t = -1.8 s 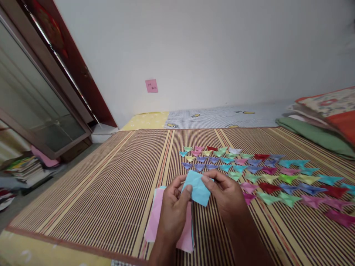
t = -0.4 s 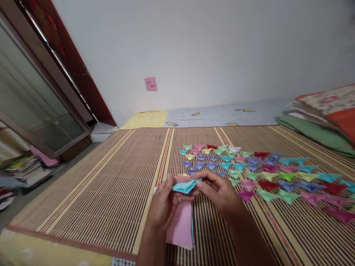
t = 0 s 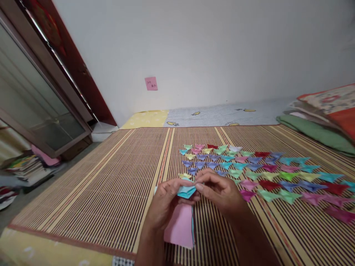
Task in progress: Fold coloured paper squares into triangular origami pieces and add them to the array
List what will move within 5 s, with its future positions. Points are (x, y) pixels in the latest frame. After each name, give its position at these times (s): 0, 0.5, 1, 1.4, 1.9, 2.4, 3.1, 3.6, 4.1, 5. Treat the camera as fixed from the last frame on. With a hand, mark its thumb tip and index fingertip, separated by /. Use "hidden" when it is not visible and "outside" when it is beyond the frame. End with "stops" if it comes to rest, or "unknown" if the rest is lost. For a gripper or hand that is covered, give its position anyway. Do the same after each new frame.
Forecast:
left hand: (180, 180)/(193, 185) (188, 196)/(192, 185) (188, 195)/(189, 186) (187, 188)/(188, 191) (185, 184)/(179, 183) (188, 186)/(184, 188) (187, 181)/(178, 187) (186, 180)/(177, 187) (187, 180)/(176, 186) (187, 178)/(183, 187)
right hand: (197, 185)/(197, 188) (197, 186)/(198, 191) (192, 192)/(191, 191) (190, 186)/(192, 191) (192, 181)/(194, 187) (191, 181)/(195, 189) (191, 180)/(196, 188) (192, 179)/(198, 188) (193, 180)/(198, 188) (196, 174)/(197, 183)

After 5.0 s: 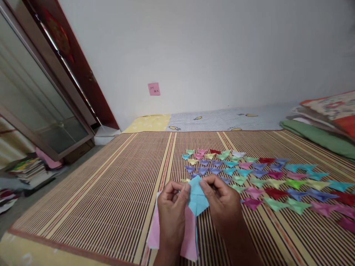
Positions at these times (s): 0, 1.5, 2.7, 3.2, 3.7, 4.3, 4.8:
light blue origami paper: (197, 196) (190, 196) (200, 206) (193, 198) (196, 203) (205, 201) (198, 183)
left hand: (191, 184)/(187, 193) (191, 189)/(190, 196) (204, 203)/(201, 204) (196, 195)/(193, 201) (201, 201)/(194, 210) (194, 196)/(195, 199) (176, 181)/(182, 184)
right hand: (201, 181)/(201, 190) (200, 187)/(196, 195) (199, 187)/(202, 196) (196, 195)/(204, 205) (199, 192)/(198, 189) (204, 183)/(207, 191) (206, 182)/(210, 185)

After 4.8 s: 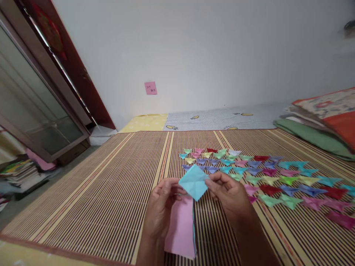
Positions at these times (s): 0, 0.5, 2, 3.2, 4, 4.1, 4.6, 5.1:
light blue origami paper: (195, 183) (198, 189) (188, 188) (187, 184) (188, 185) (189, 185) stops
left hand: (174, 181)/(180, 184) (191, 199)/(195, 183) (189, 190)/(193, 188) (189, 186)/(186, 188) (189, 186)/(183, 192) (190, 187)/(182, 188) (192, 188)/(188, 184) (188, 186)/(185, 187)
right hand: (203, 181)/(207, 184) (199, 185)/(201, 185) (194, 189)/(196, 196) (195, 186)/(200, 195) (195, 185)/(201, 194) (195, 186)/(202, 194) (195, 187)/(201, 196) (192, 187)/(197, 188)

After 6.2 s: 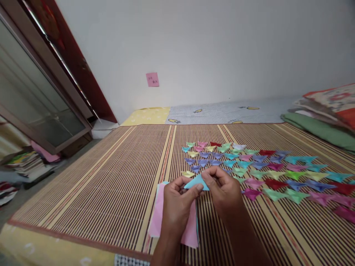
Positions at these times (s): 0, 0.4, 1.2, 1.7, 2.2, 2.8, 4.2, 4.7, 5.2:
light blue origami paper: (197, 183) (204, 182) (190, 180) (196, 188) (202, 191) (192, 178) (193, 174) (191, 180) (192, 179)
left hand: (204, 184)/(199, 187) (198, 178)/(204, 190) (196, 183)/(193, 187) (206, 189)/(197, 201) (197, 188)/(195, 187) (192, 180)/(192, 179) (193, 180)/(191, 178) (194, 181)/(194, 168) (191, 185)/(194, 169)
right hand: (203, 173)/(203, 180) (206, 171)/(208, 179) (197, 181)/(200, 189) (197, 182)/(198, 185) (199, 181)/(202, 189) (196, 181)/(197, 182) (200, 179)/(201, 187) (200, 182)/(197, 188) (201, 183)/(197, 181)

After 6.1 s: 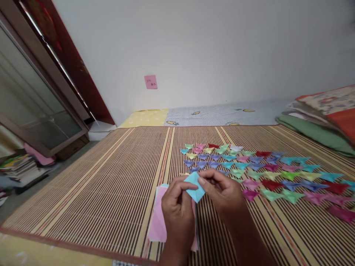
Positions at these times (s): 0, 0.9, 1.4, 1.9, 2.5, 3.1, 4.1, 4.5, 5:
light blue origami paper: (195, 187) (192, 188) (197, 195) (197, 192) (187, 186) (183, 185) (191, 189) (184, 187) (190, 198)
left hand: (188, 189)/(198, 190) (196, 182)/(196, 187) (192, 182)/(196, 206) (198, 187)/(198, 200) (189, 182)/(189, 191) (178, 177)/(178, 188) (184, 181)/(184, 196) (177, 178)/(177, 194) (185, 181)/(181, 200)
right hand: (199, 178)/(197, 179) (196, 179)/(194, 182) (198, 182)/(198, 189) (197, 179)/(191, 183) (193, 181)/(193, 187) (184, 192)/(187, 200) (188, 188)/(188, 201) (191, 189)/(192, 206) (184, 196)/(190, 204)

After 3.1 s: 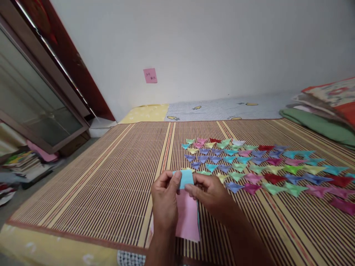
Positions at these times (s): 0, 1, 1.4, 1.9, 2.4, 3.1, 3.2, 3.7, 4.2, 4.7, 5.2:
light blue origami paper: (185, 180) (192, 183) (186, 182) (192, 192) (194, 176) (190, 178) (189, 178) (188, 180) (189, 184) (193, 183) (196, 182)
left hand: (180, 171)/(180, 182) (186, 175)/(186, 190) (179, 172)/(179, 189) (187, 176)/(182, 193) (189, 179)/(192, 178) (188, 185)/(186, 174) (187, 184)/(186, 174) (184, 178)/(186, 178) (189, 178)/(188, 186) (189, 177)/(186, 183) (190, 177)/(193, 176)
right hand: (185, 186)/(189, 194) (190, 182)/(190, 195) (193, 183)/(194, 200) (186, 190)/(192, 198) (193, 172)/(195, 182) (199, 177)/(192, 173) (197, 180)/(192, 174) (193, 177)/(192, 180) (190, 177)/(190, 180) (192, 175)/(195, 181) (195, 174)/(195, 177)

